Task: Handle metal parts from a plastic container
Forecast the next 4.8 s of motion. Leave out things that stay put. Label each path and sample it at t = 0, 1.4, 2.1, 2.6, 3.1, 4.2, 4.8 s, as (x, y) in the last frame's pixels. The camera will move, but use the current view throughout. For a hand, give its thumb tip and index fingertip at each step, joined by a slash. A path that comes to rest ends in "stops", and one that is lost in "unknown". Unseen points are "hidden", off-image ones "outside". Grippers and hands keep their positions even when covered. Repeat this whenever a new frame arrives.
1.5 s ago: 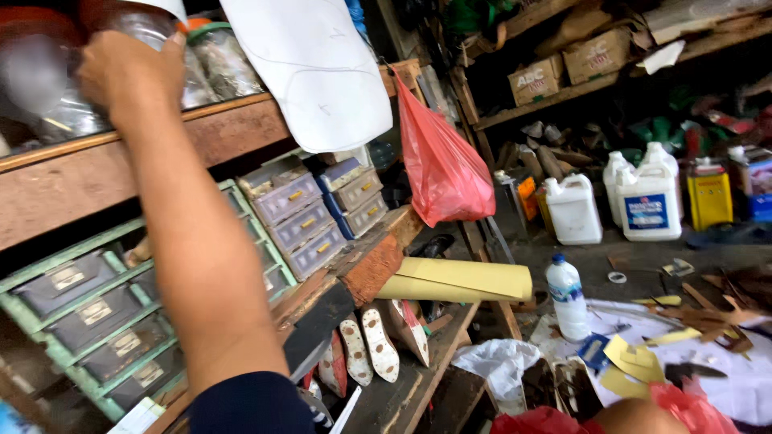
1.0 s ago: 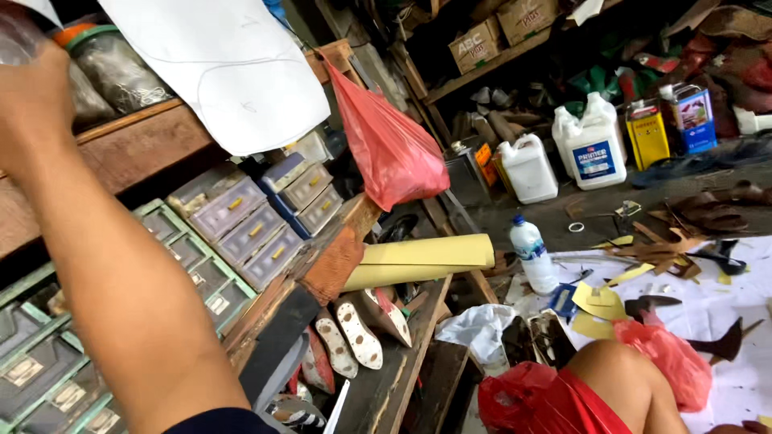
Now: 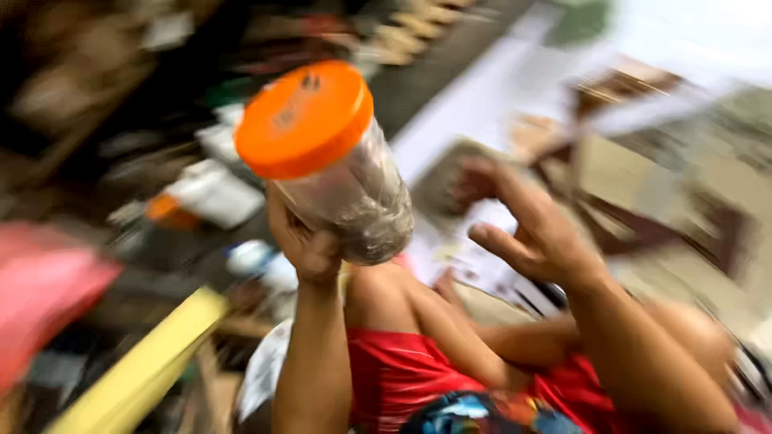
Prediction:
clear plastic jar: (344, 193) (553, 258) (552, 259) (548, 271) (541, 281) (708, 264) (721, 265)
orange jar lid: (303, 118) (584, 256) (644, 302) stops
small bag of dark metal parts: hidden hidden (549, 251) (550, 261) (544, 271) (718, 255) (729, 252)
left hand: (326, 221)/(282, 149) (522, 218)/(545, 247) (520, 224)/(557, 234) (526, 234)/(561, 245) (531, 236)/(565, 253) (569, 290)/(571, 283) (696, 274)/(699, 249)
right hand: (469, 233)/(464, 169) (539, 243)/(559, 204) (606, 234)/(623, 218) (543, 231)/(547, 233) (548, 230)/(543, 226) (675, 277)/(724, 239) (737, 266)/(736, 256)

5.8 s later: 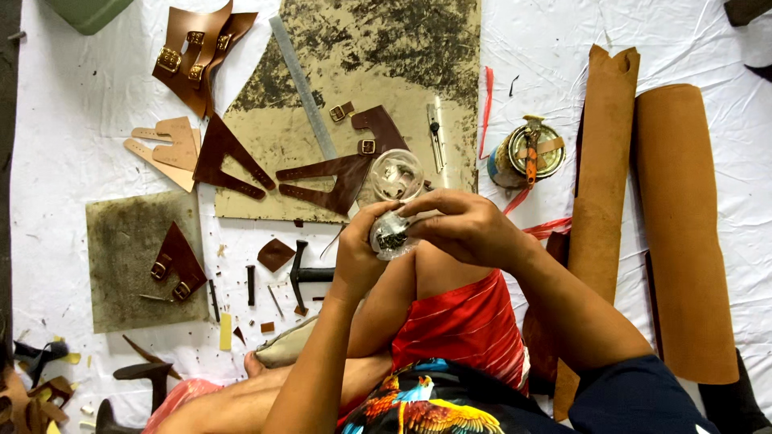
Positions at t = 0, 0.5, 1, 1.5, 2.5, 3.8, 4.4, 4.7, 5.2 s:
small bag of dark metal parts: (391, 235) (381, 258) (401, 258) (461, 145) hidden hidden hidden hidden hidden
left hand: (418, 241)/(398, 203) (404, 258)/(388, 225) (414, 273)/(398, 228) (378, 191)/(388, 176) (383, 187)/(383, 182) (386, 161)/(384, 153) (384, 165)/(384, 166) (383, 168)/(385, 168) (401, 199)/(383, 159)
right hand: (413, 230)/(409, 235) (406, 266)/(406, 273) (415, 254)/(410, 254) (464, 153)/(466, 152) (426, 169)/(426, 165) (412, 154)/(406, 156) (409, 152)/(406, 157) (410, 157)/(406, 162) (415, 158)/(410, 158)

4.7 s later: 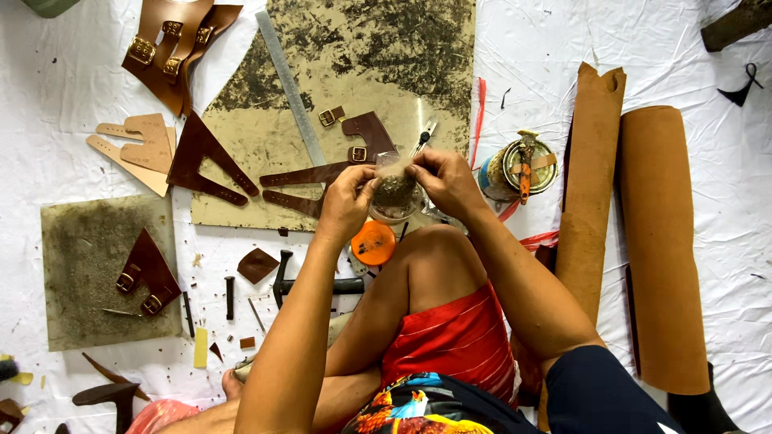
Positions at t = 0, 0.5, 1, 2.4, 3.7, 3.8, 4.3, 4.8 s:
clear plastic jar: (394, 198) (391, 198) (395, 204) (384, 209) (382, 195) stops
larger bag of silver metal parts: (393, 184) (396, 187) (431, 151) (441, 152) stops
small zip bag of rivets with red seal: hidden hidden hidden hidden (383, 188) (403, 192) (419, 227) (414, 256)
left hand: (379, 179)/(380, 178) (398, 213)/(380, 170) (402, 227)/(377, 180) (392, 237)/(359, 199) (394, 215)/(358, 177) (401, 217)/(362, 174) (415, 247)/(406, 220) (401, 275)/(395, 260)
right hand: (408, 170)/(404, 175) (414, 171)/(408, 171) (466, 137)/(461, 142) (456, 168)/(450, 162) (399, 189)/(399, 185) (411, 189)/(408, 180) (442, 230)/(445, 224) (437, 253)/(446, 235)

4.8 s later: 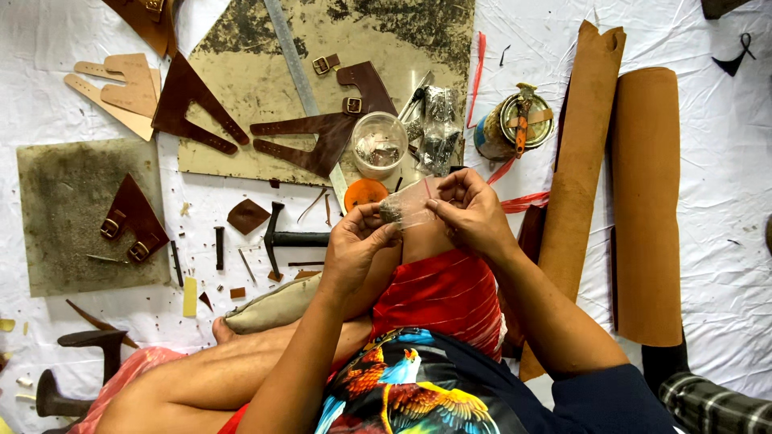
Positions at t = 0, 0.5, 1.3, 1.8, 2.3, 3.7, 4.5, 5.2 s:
small zip bag of rivets with red seal: (408, 205) (394, 216) (383, 220) (383, 219) (387, 215) (385, 211) (381, 215) (390, 229)
left hand: (394, 222)/(388, 209) (377, 227)/(381, 219) (368, 226)/(367, 213) (365, 225)/(370, 214) (363, 225)/(369, 210) (364, 231)/(362, 209) (364, 231)/(363, 213) (368, 233)/(352, 203)
right hand: (431, 202)/(440, 184) (413, 210)/(414, 207) (407, 218)/(412, 214) (407, 218)/(407, 214) (412, 205)/(408, 204) (415, 204)/(409, 197) (409, 210)/(408, 206) (422, 234)/(417, 240)

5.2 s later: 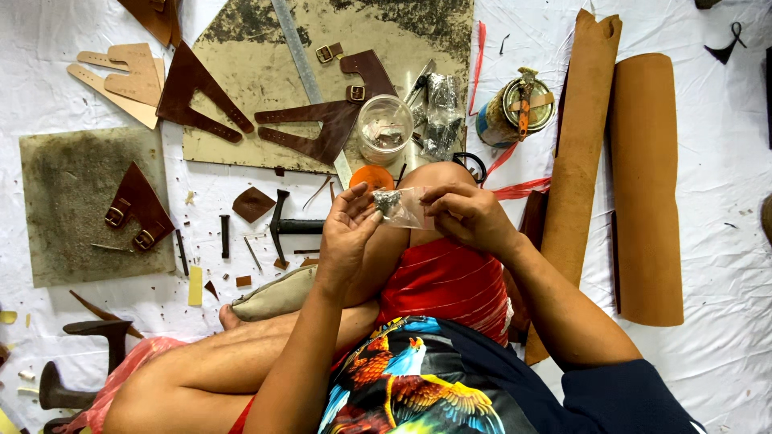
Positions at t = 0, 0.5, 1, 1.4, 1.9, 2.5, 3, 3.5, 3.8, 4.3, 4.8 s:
clear plastic jar: (384, 128) (384, 128) (384, 128) (384, 128) (380, 135) (394, 146) (396, 143) (394, 140) (391, 140) stops
small zip bag of rivets with red seal: (399, 207) (397, 207) (392, 199) (384, 197) (382, 208) (385, 215) stops
left hand: (377, 214)/(360, 184) (375, 216)/(357, 183) (373, 197)/(365, 177) (389, 170)/(378, 137) (378, 178)/(394, 146) (397, 185)/(407, 160) (390, 186)/(403, 160) (384, 186)/(396, 157) (379, 183)/(389, 158) stops
right hand: (432, 211)/(427, 216) (431, 208)/(425, 214) (421, 202)/(413, 201) (418, 137)/(416, 125) (404, 138)/(398, 139) (410, 172)/(412, 169) (428, 170)/(420, 171) (425, 172)/(417, 163) (421, 178)/(411, 162) (415, 168)/(402, 153) (392, 162)/(398, 164)

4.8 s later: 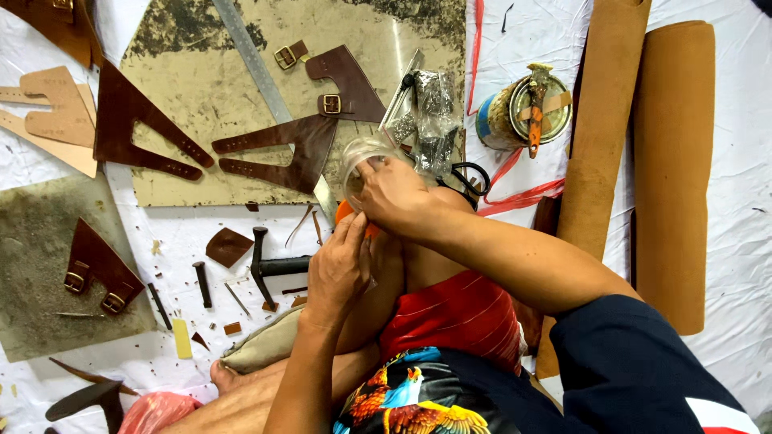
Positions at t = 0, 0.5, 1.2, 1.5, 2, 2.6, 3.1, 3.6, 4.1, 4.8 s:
clear plastic jar: (368, 170) (373, 174) (378, 181) (379, 182) (372, 177) (365, 174) (360, 166) (363, 165) (349, 176) (346, 190)
small zip bag of rivets with red seal: (368, 283) hidden hidden hidden hidden hidden hidden hidden (354, 285) (326, 359)
tiny clear bag of metal studs: hidden hidden hidden hidden hidden hidden hidden hidden (372, 191) (338, 305)
left hand: (366, 240)/(372, 211) (362, 240)/(376, 210) (362, 241)/(376, 220) (365, 240)/(379, 223) (367, 240)/(379, 221) (365, 241)/(371, 228) (363, 239)/(365, 218) (362, 240)/(368, 217) (368, 223)/(362, 192) (327, 301)/(331, 278)
right hand: (375, 198)/(383, 195) (394, 218)/(401, 215) (404, 237)/(417, 226) (406, 237)/(419, 229) (400, 201)/(379, 188) (382, 185)/(380, 199) (367, 182)/(367, 179) (381, 210)/(383, 193) (395, 201)/(389, 192) (352, 304)/(320, 298)

